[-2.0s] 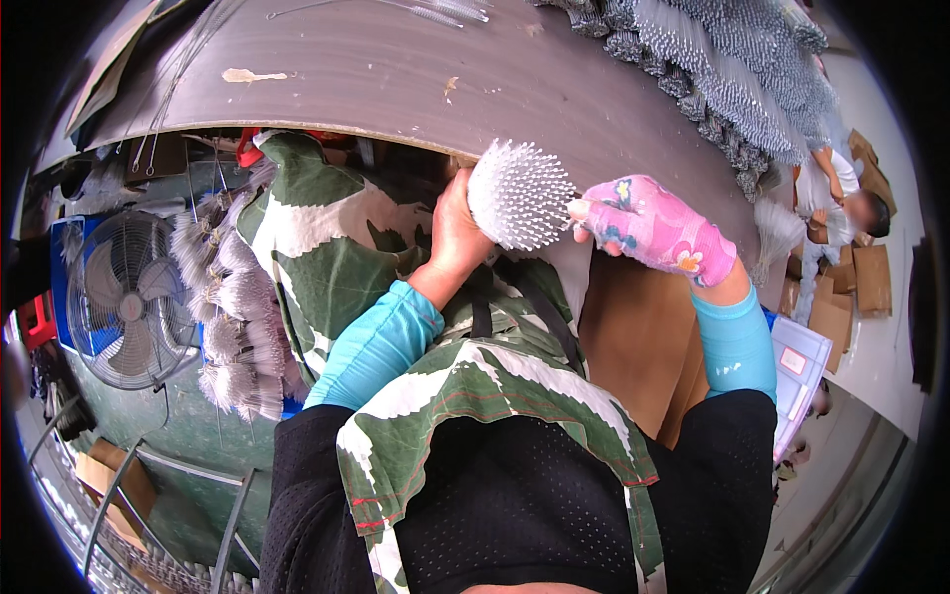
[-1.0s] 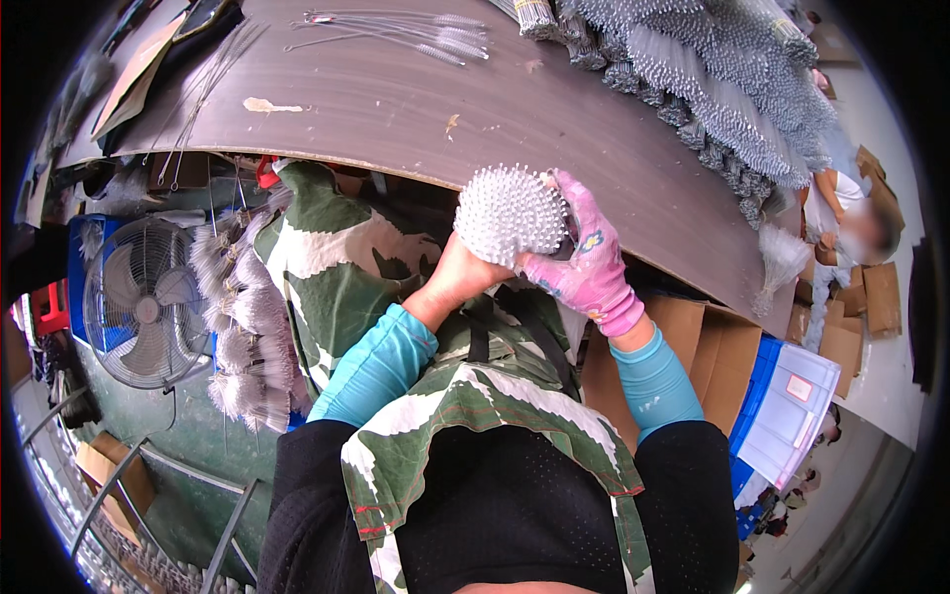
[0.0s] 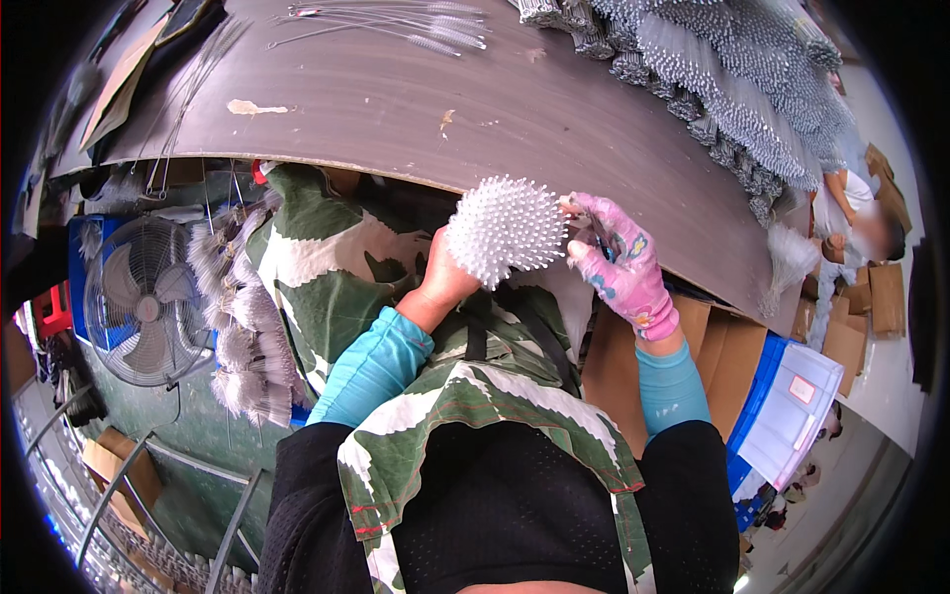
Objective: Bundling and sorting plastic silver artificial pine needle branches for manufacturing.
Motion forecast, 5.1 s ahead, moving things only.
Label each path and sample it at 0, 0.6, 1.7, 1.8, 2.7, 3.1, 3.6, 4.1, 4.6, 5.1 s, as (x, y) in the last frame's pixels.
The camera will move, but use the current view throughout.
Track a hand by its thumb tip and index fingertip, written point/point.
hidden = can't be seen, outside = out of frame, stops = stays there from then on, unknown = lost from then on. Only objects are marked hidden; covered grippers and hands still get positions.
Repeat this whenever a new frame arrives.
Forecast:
bundle of silver needle branches: (506, 232) (500, 231) (580, 306) (580, 308) (610, 307) stops
small blue-handled snips: (600, 235) (598, 216) (612, 220) (610, 222) (633, 295) (642, 330) (629, 337) (629, 344) (711, 353) (631, 322)
single silver needle branch: hidden hidden hidden hidden (564, 315) (589, 298) (597, 310) (596, 327) (554, 311) (576, 321)
left hand: (502, 247)/(502, 221) (519, 261)/(517, 215) (553, 345)/(564, 269) (556, 348)/(567, 272) (490, 254)/(505, 231) (584, 300)/(603, 291) (592, 312)/(608, 302) (589, 330)/(599, 325) (558, 320)/(566, 316) (570, 328)/(575, 329)
right hand: (577, 246)/(571, 203) (567, 240)/(570, 203) (595, 231)/(588, 215) (597, 235)/(590, 223) (652, 272)/(645, 260) (655, 299)/(633, 295) (621, 323)/(600, 338) (624, 337)/(600, 350) (727, 321)/(713, 313) (616, 317)/(604, 305)

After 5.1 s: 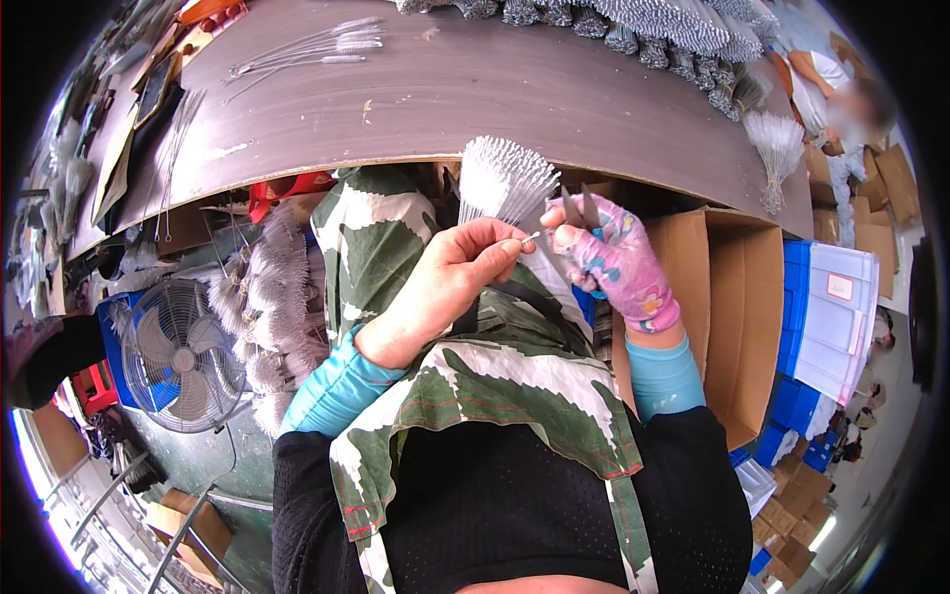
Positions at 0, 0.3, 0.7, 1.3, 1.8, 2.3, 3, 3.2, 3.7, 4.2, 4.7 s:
bundle of silver needle branches: (500, 190) (500, 190) (500, 190) (500, 190) (500, 190) (500, 190) (495, 191) (472, 187) (124, 304) (101, 460) (133, 481)
small blue-handled snips: (588, 226) (576, 237) (559, 245) (655, 260) (623, 208) (581, 222) (574, 198) (570, 200) (380, 59) (135, 219) (139, 242)
single silver needle branch: (525, 239) (525, 237) (524, 246) (492, 273) (475, 241) (349, 34) hidden hidden hidden hidden hidden
left hand: (519, 246)/(530, 249) (513, 246)/(522, 237) (514, 250)/(522, 241) (491, 278)/(500, 282) (464, 234)/(477, 243) (351, 43)/(362, 30) (506, 250)/(504, 213) (495, 246)/(490, 202) (320, 204)/(285, 170) (223, 305)/(176, 278) (214, 338)/(172, 327)
right hand: (567, 224)/(554, 218) (562, 229)/(553, 249) (542, 243)/(540, 271) (662, 206)/(650, 221) (627, 182)/(605, 179) (569, 207)/(561, 209) (555, 193)/(542, 175) (529, 214)/(531, 165) (334, 107)/(321, 70) (149, 243)/(104, 233) (147, 274)/(112, 269)

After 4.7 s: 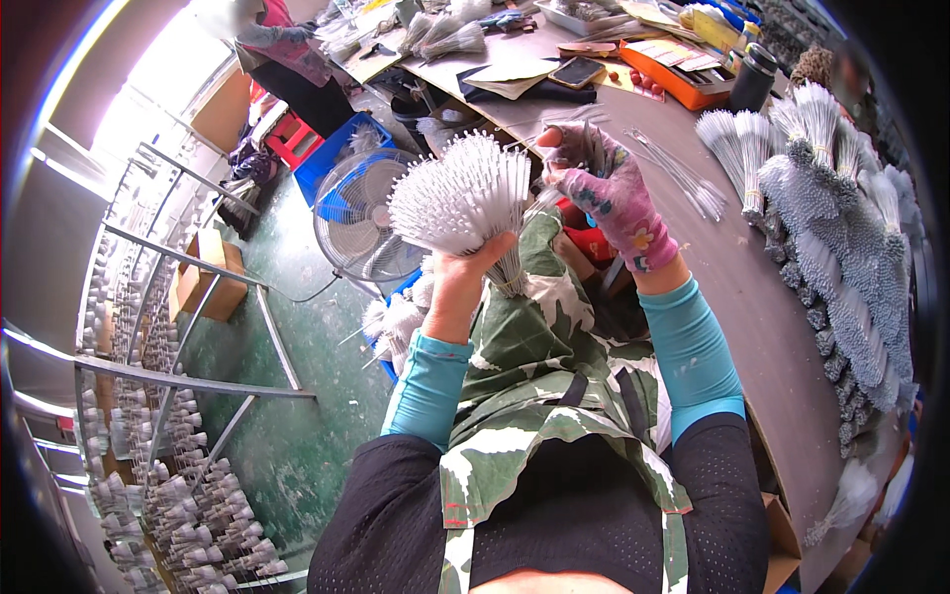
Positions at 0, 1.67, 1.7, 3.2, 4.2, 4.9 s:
bundle of silver needle branches: (469, 208) (486, 197) (485, 197) (509, 197) (523, 188) (530, 205)
small blue-handled snips: (576, 160) (567, 141) (565, 144) (594, 144) (608, 86) (571, 120)
left hand: (508, 241)/(488, 202) (525, 222)/(510, 197) (523, 223)/(509, 197) (525, 213)/(514, 193) (542, 213)/(531, 192) (524, 213)/(514, 197)
right hand: (560, 175)/(544, 143) (540, 148)/(535, 130) (543, 153)/(536, 132) (560, 162)/(562, 141) (540, 89)/(547, 61) (563, 125)/(570, 134)

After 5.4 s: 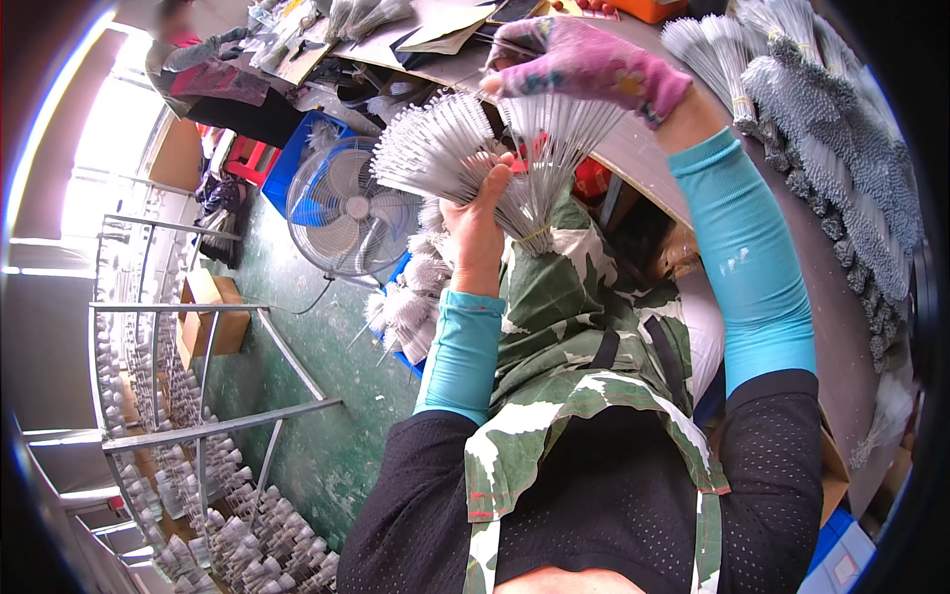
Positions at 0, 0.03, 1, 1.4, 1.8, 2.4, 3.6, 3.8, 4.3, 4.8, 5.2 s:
small blue-handled snips: (512, 50) (501, 52) (472, 59) (520, 56) (543, 44) (466, 73) (488, 64) (546, 45) (501, 52) (414, 79) (471, 62)
left hand: (503, 169)/(486, 155) (504, 169)/(488, 155) (493, 176)/(483, 153) (493, 169)/(482, 157) (504, 169)/(493, 153) (484, 176)/(488, 159) (508, 163)/(496, 146) (498, 159)/(485, 143) (507, 159)/(497, 131) (534, 164)/(519, 143) (501, 160)/(496, 142)
right hand: (502, 92)/(503, 71) (497, 98)/(509, 74) (450, 93)/(470, 75) (520, 96)/(499, 76) (517, 79)/(507, 73) (451, 98)/(456, 86) (477, 104)/(487, 86) (533, 82)/(528, 74) (493, 94)/(484, 78) (415, 80)/(436, 61) (489, 85)/(489, 66)

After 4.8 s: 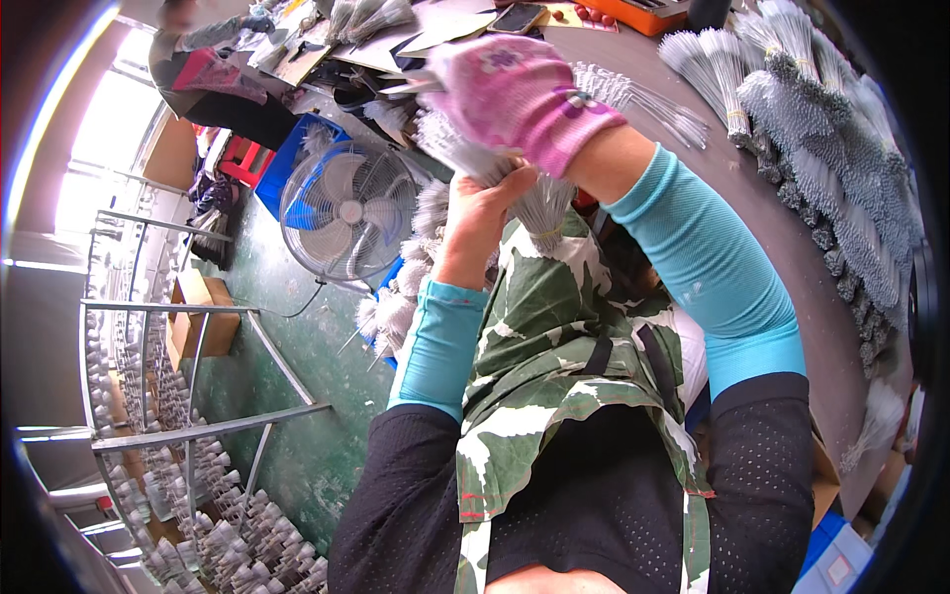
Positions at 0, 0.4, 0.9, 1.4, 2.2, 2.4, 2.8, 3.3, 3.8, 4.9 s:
bundle of silver needle branches: (505, 166) (508, 164) (504, 163) (495, 167) (480, 169) (481, 177) (505, 174) (511, 171) (515, 174) (363, 143)
small blue-handled snips: (419, 85) (475, 70) (476, 81) (464, 86) (481, 93) (454, 111) (500, 93) (507, 84) (521, 123) (468, 151)
left hand: (532, 173)/(518, 152) (499, 169)/(496, 150) (498, 169)/(488, 147) (493, 183)/(479, 157) (492, 171)/(472, 150) (506, 172)/(479, 140) (510, 198)/(494, 155) (499, 202)/(485, 164) (487, 213)/(491, 169) (430, 199)/(421, 185)
right hand: (419, 85)/(440, 68) (492, 94)/(492, 75) (496, 111)/(480, 88) (468, 123)/(453, 89) (475, 124)/(475, 98) (467, 139)/(467, 99) (488, 129)/(500, 96) (503, 109)/(495, 89) (512, 149)/(504, 127) (417, 168)/(419, 151)

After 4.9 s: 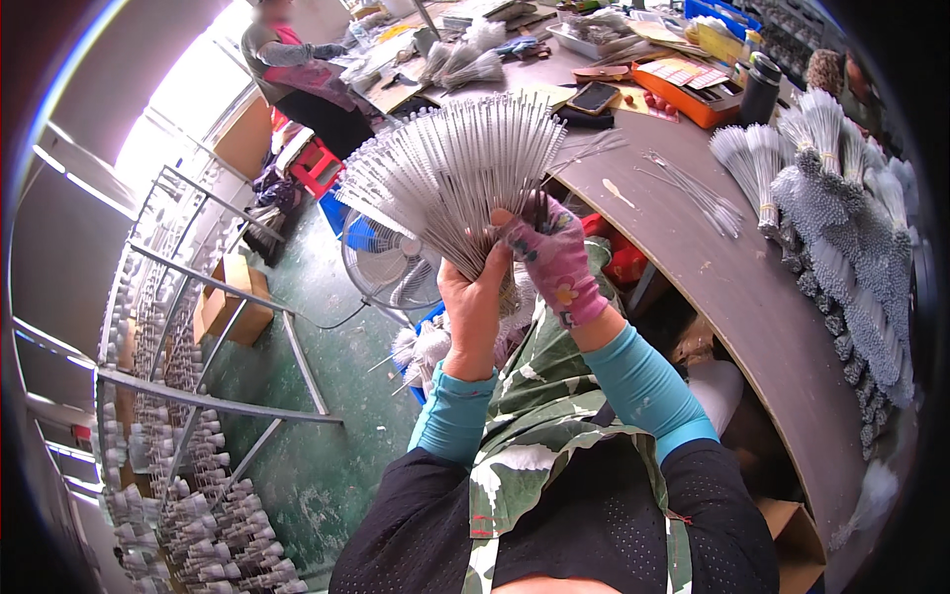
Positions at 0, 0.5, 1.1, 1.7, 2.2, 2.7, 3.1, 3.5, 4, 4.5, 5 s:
bundle of silver needle branches: (457, 186) (443, 191) (497, 188) (451, 192) (459, 191) (526, 180) (573, 175) (612, 182) (604, 186) stops
small blue-handled snips: (540, 212) (544, 225) (583, 213) (575, 204) (549, 209) (598, 223) (654, 231) (687, 238) (681, 241) (677, 237) (672, 237)
left hand: (502, 245)/(496, 232) (482, 239)/(478, 239) (534, 254)/(522, 246) (508, 244)/(494, 238) (510, 246)/(499, 236) (545, 247)/(538, 238) (572, 231)/(572, 228) (609, 244)/(603, 238) (601, 241)/(597, 228) (598, 246)/(594, 239) (611, 251)/(608, 240)
right hand: (499, 217)/(501, 204) (510, 228)/(509, 208) (547, 224)/(550, 204) (529, 215)/(528, 195) (509, 224)/(507, 210) (548, 228)/(550, 212) (609, 217)/(610, 202) (646, 218)/(647, 213) (645, 226)/(640, 211) (638, 218)/(638, 209) (632, 229)/(632, 215)

